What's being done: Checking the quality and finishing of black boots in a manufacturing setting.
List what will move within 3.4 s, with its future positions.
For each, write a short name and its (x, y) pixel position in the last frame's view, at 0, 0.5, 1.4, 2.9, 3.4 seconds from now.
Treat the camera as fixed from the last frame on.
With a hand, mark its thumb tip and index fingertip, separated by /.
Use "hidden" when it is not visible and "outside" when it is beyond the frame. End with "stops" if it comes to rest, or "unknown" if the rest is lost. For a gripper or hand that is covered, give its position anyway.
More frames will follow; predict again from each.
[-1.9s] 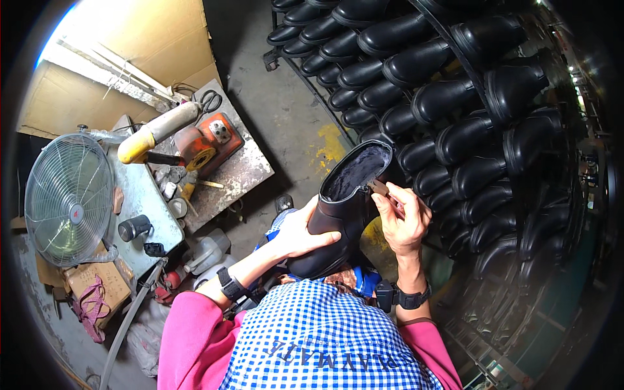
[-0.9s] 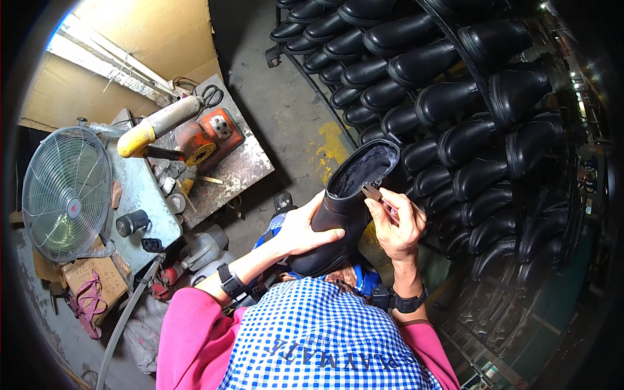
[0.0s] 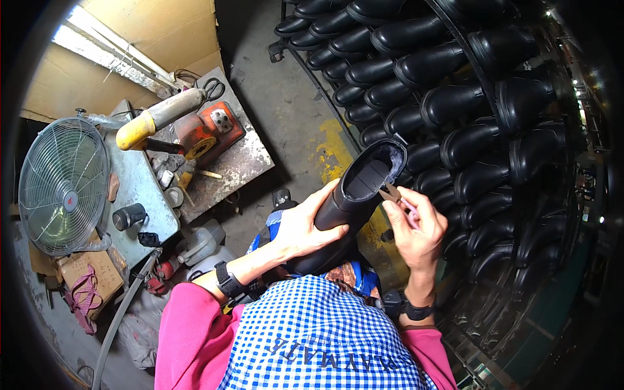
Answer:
black ankle boot: (349, 209) (359, 209) (267, 156) (240, 120) (243, 128)
small metal thread snips: (396, 197) (401, 202) (354, 181) hidden (352, 191)
left hand: (343, 231)/(333, 183) (347, 236)/(348, 190) (254, 153)/(276, 158) (225, 118)/(248, 117) (227, 128)/(250, 127)
right hand: (388, 204)/(403, 193) (409, 200)/(420, 195) (359, 181)/(355, 185) unknown

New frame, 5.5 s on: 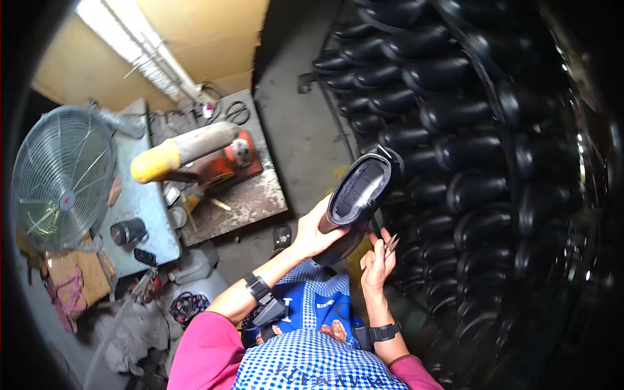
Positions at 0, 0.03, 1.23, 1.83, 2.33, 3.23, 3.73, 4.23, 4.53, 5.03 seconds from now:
black ankle boot: (357, 205) (364, 208) (551, 272) (533, 283) stops
black ankle boot: hidden hidden (529, 320) (524, 326) (448, 257) (363, 249) (342, 268) (349, 256) (374, 261) (518, 339)
small metal thread snips: (390, 245) (397, 247) hidden hidden (462, 309) (437, 261) (420, 276) (454, 321) (468, 341) (484, 366)
left hand: (345, 230)/(336, 196) (350, 234)/(343, 198) (537, 285)/(552, 262) (486, 318)/(497, 299) (425, 245)/(408, 224) (348, 257)/(325, 227) (301, 232)/(334, 230) (306, 213)/(333, 211) (342, 217)/(357, 209) (346, 228)/(348, 227)
right hand: (380, 242)/(382, 231) (387, 243)/(388, 232) (477, 353)/(479, 347) (483, 347)/(483, 339) (444, 308)/(445, 296) (408, 259)/(399, 270) (410, 271)/(395, 275) (370, 303)/(364, 285) (381, 309)/(385, 276) (486, 354)/(490, 349)

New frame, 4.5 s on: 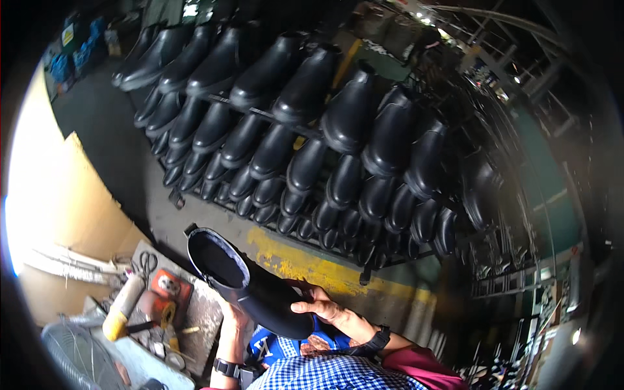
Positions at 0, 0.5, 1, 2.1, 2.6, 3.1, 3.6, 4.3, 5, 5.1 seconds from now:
black ankle boot: (252, 285) (472, 202) (453, 168) stops
black ankle boot: (480, 190) (480, 190) (480, 190) (284, 240) (252, 277) (262, 284) (242, 278) (192, 272) (157, 264) (159, 264)
small metal thread snips: (415, 259) (469, 251) hidden hidden hidden (294, 262) hidden hidden hidden hidden
left hand: (216, 276)/(228, 262) (247, 277)/(254, 274) (260, 285)/(264, 285) (290, 264)/(289, 248) (266, 290)/(261, 281) (283, 306)/(263, 281) (258, 287)/(251, 277) (230, 337)/(235, 333) (237, 352)/(239, 348) (236, 352)/(237, 348)
right hand: (293, 309)/(282, 285) (454, 245)/(460, 235) (476, 207)/(473, 215) (339, 296)/(348, 269) (285, 272)/(279, 259) (285, 280)/(289, 284) (288, 304)/(291, 269) (221, 282)/(213, 256) (185, 273)/(177, 246) (188, 273)/(181, 247)

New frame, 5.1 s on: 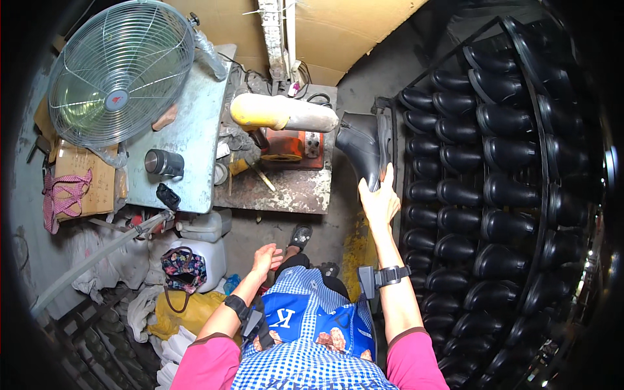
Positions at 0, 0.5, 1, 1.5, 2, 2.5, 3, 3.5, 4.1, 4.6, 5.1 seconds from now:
black ankle boot: (366, 146) (423, 231) outside (484, 389) stops
black ankle boot: hidden hidden hidden outside outside (491, 389) (423, 276) (404, 253) (399, 252) (389, 263) (423, 265)
small metal thread snips: hidden hidden hidden hidden hidden hidden (447, 328) (411, 291) hidden hidden hidden
left hand: (271, 248)/(274, 245) (289, 234)/(291, 233) (318, 229)/(320, 230) (325, 231)/(325, 232) (316, 241)/(313, 244) (434, 300)/(435, 281) (405, 273)/(394, 239) (391, 293)/(353, 230) (382, 282)/(359, 225) (352, 240)/(376, 231) (382, 243)/(385, 243)
right hand: (366, 184)/(393, 166) (414, 295)/(448, 280) outside outside outside outside (432, 325)/(428, 318) (392, 283)/(394, 284) (407, 279)/(405, 290) (408, 307)/(393, 302) (415, 328)/(428, 323)

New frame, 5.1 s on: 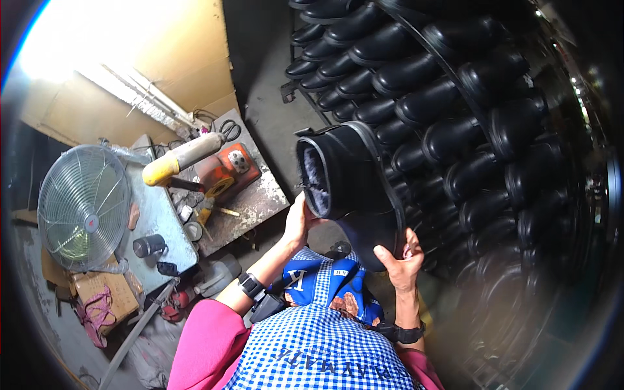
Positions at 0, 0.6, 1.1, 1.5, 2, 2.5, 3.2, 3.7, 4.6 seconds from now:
black ankle boot: (353, 190) (555, 308) (550, 300) hidden hidden hidden hidden (562, 281) (562, 281)
small metal thread snips: hidden (505, 345) (437, 294) (377, 250) (321, 208) (257, 212) hidden hidden hidden
wheeled metal rack of black boots: (439, 146) (439, 146) (439, 146) (439, 146) (439, 146) (439, 146) (439, 146) (439, 146) (455, 117)
left hand: (302, 197)/(314, 195) (277, 217)/(281, 220) (288, 223)/(288, 226) (301, 250)/(301, 250) (278, 298)/(280, 296) (277, 316)/(280, 315) (243, 242)/(246, 242) (303, 189)/(309, 188) (464, 138)/(465, 126)
right hand: (377, 250)/(390, 238) (508, 333)/(512, 324) (535, 318)/(525, 319) (453, 263)/(453, 259) (324, 215)/(321, 209) (264, 217)/(261, 206) (402, 254)/(406, 251) (476, 333)/(473, 325) (534, 271)/(534, 262)

